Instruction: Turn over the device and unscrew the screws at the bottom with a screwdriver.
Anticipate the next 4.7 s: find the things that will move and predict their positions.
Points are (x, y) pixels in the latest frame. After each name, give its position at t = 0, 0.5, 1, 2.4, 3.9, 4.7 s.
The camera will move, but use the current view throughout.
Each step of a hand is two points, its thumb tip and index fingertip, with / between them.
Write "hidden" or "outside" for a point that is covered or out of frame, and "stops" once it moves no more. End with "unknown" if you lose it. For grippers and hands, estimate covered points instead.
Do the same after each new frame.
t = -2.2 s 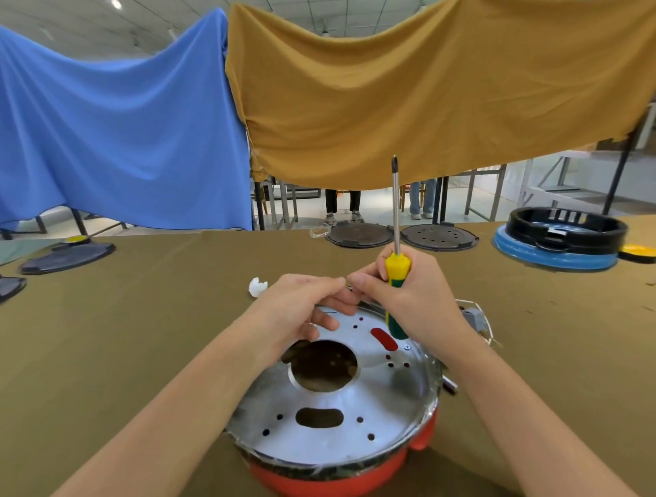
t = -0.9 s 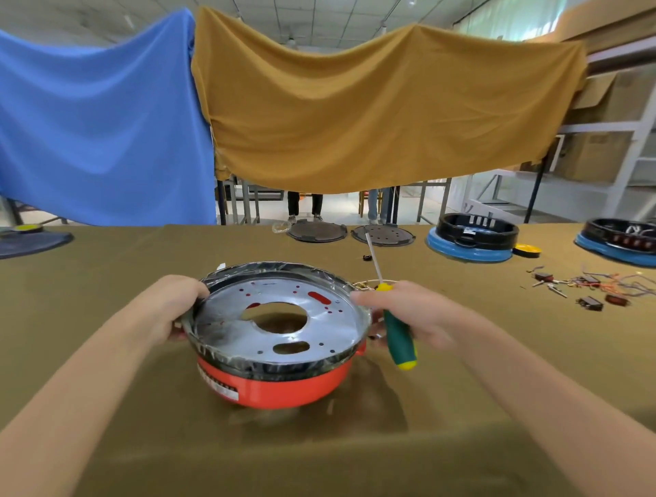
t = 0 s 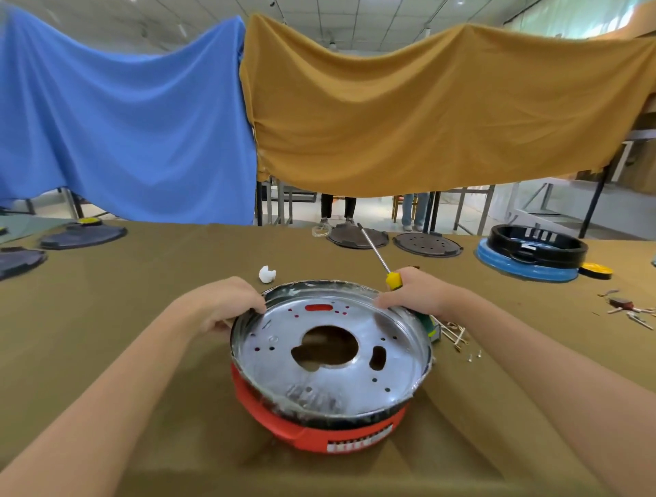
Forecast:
green and yellow screwdriver: (395, 281) (393, 266) (371, 265) (372, 272) (332, 240) (324, 241)
left hand: (259, 314)/(261, 320) (251, 310)/(258, 321) (300, 299)/(283, 302) (323, 310)/(304, 282) (324, 312)/(316, 300) (325, 310)/(320, 305)
right hand: (376, 308)/(395, 295) (377, 298)/(393, 283) (373, 275)/(378, 272) (371, 268)/(374, 266) (326, 200)/(342, 204) (304, 204)/(330, 204)

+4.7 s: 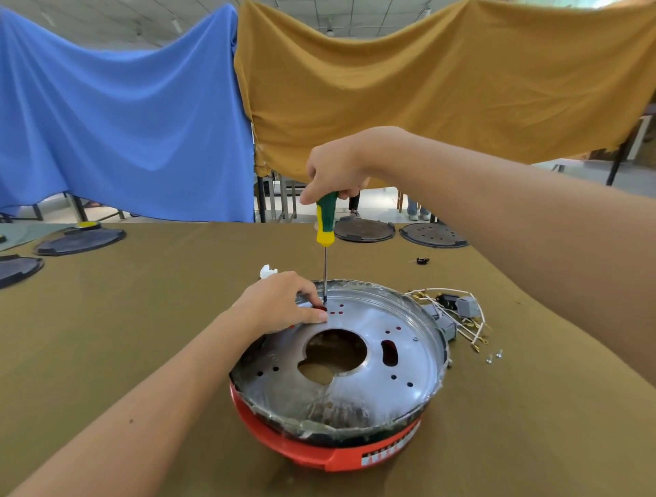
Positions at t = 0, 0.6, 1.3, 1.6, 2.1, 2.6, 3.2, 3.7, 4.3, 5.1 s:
right hand: (301, 198)/(330, 197) (310, 196)/(341, 192) (325, 202)/(319, 198) (309, 190)/(337, 196) (308, 203)/(340, 199) (307, 201)/(319, 198) (301, 210)/(329, 203) (327, 210)/(319, 200) (304, 208)/(340, 199) (331, 200)/(306, 187)

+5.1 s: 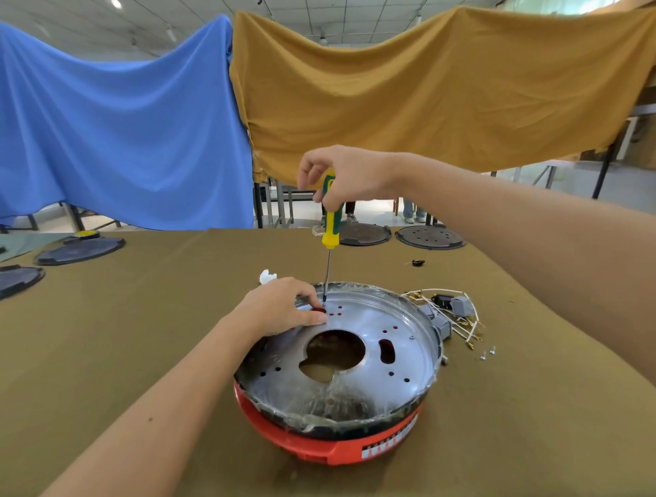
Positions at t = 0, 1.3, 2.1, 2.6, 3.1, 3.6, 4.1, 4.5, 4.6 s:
green and yellow screwdriver: (331, 239) (325, 238) (327, 238) (335, 239) (355, 226) (378, 264) (377, 277) (380, 273) (382, 273)
small screw: (324, 299) (324, 298) (323, 297) (325, 296) (327, 286) (311, 281) (304, 279) hidden hidden
left hand: (328, 314)/(321, 308) (327, 314)/(322, 309) (327, 314)/(322, 309) (327, 315)/(321, 310) (329, 314)/(322, 310) (316, 287)/(312, 283) (301, 279)/(303, 282) (294, 279)/(296, 288) (294, 280)/(297, 286)
right hand: (328, 206)/(303, 194) (334, 211)/(314, 203) (323, 208)/(312, 197) (318, 208)/(329, 201) (358, 191)/(359, 182) (402, 243)/(408, 247) (402, 261)/(410, 265) (408, 261)/(416, 264) (409, 261)/(415, 265)

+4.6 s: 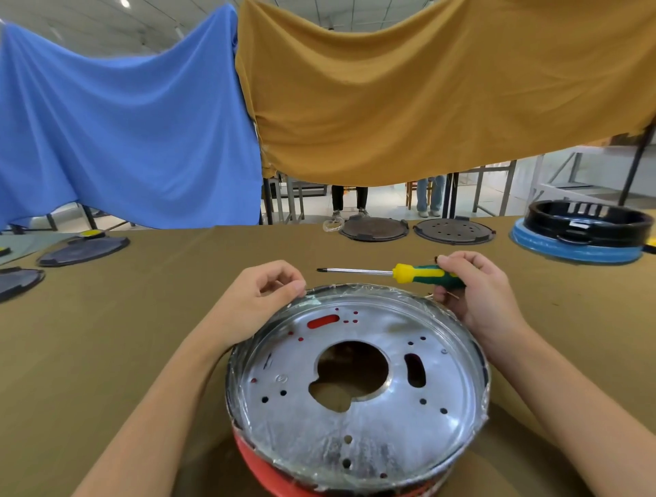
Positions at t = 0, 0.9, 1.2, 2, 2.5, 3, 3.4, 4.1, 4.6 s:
round red appliance base with metal plate: (354, 391) (353, 393) (353, 393) (351, 386) (334, 327) (343, 346) (338, 346) (350, 358) (350, 361)
green and yellow screwdriver: (404, 274) (490, 243) (486, 244) (503, 264) (537, 292) (519, 326) (523, 279) (464, 287) (424, 264)
left hand: (303, 283)/(306, 290) (410, 268)/(414, 279) (425, 271)/(433, 281) (341, 350)/(340, 301) (305, 305)/(275, 292) (317, 317)/(275, 314) (267, 305)/(266, 281) (260, 334)/(259, 321) (306, 308)/(310, 268)
right hand: (436, 260)/(445, 264) (439, 271)/(465, 258) (429, 276)/(461, 262) (446, 282)/(480, 273) (522, 354)/(531, 333) (527, 380)/(525, 350) (485, 315)/(500, 318) (439, 329)/(450, 320) (421, 281)/(433, 279)

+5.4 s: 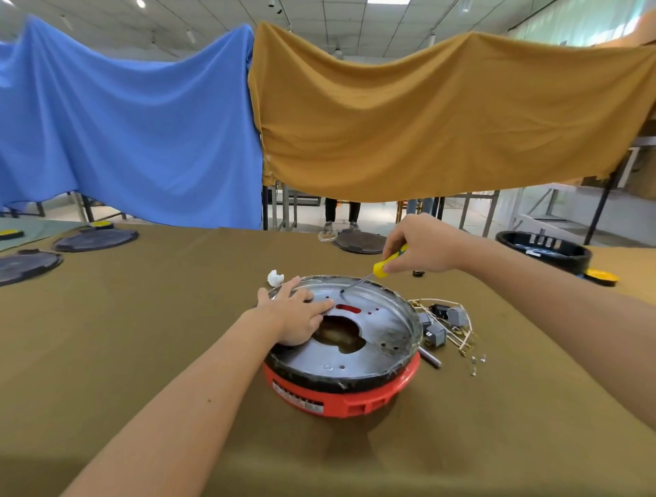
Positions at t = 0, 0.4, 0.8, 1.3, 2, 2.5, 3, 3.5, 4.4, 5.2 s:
green and yellow screwdriver: (381, 270) (381, 263) (381, 263) (380, 265) (353, 246) (347, 241) (357, 240) (355, 240) stops
right hand: (377, 267)/(385, 264) (377, 262)/(385, 258) (375, 262)/(384, 257) (374, 263)/(382, 259) (338, 220)/(350, 208) (331, 207)/(350, 203) (334, 211)/(367, 210) (341, 214)/(363, 213) (356, 208)/(340, 213) (347, 203)/(339, 206)

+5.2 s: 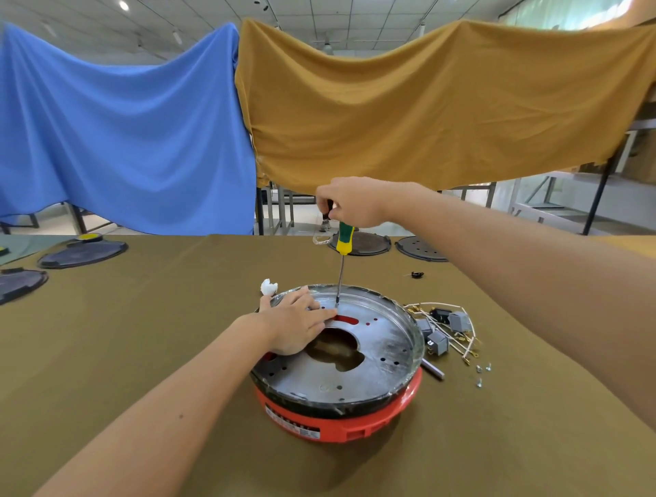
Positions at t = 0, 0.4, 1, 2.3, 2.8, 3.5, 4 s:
right hand: (337, 208)/(329, 212) (327, 203)/(339, 210) (350, 213)/(330, 209) (351, 219)/(339, 205) (341, 214)/(356, 209) (333, 226)/(333, 206) (333, 217)/(346, 215)

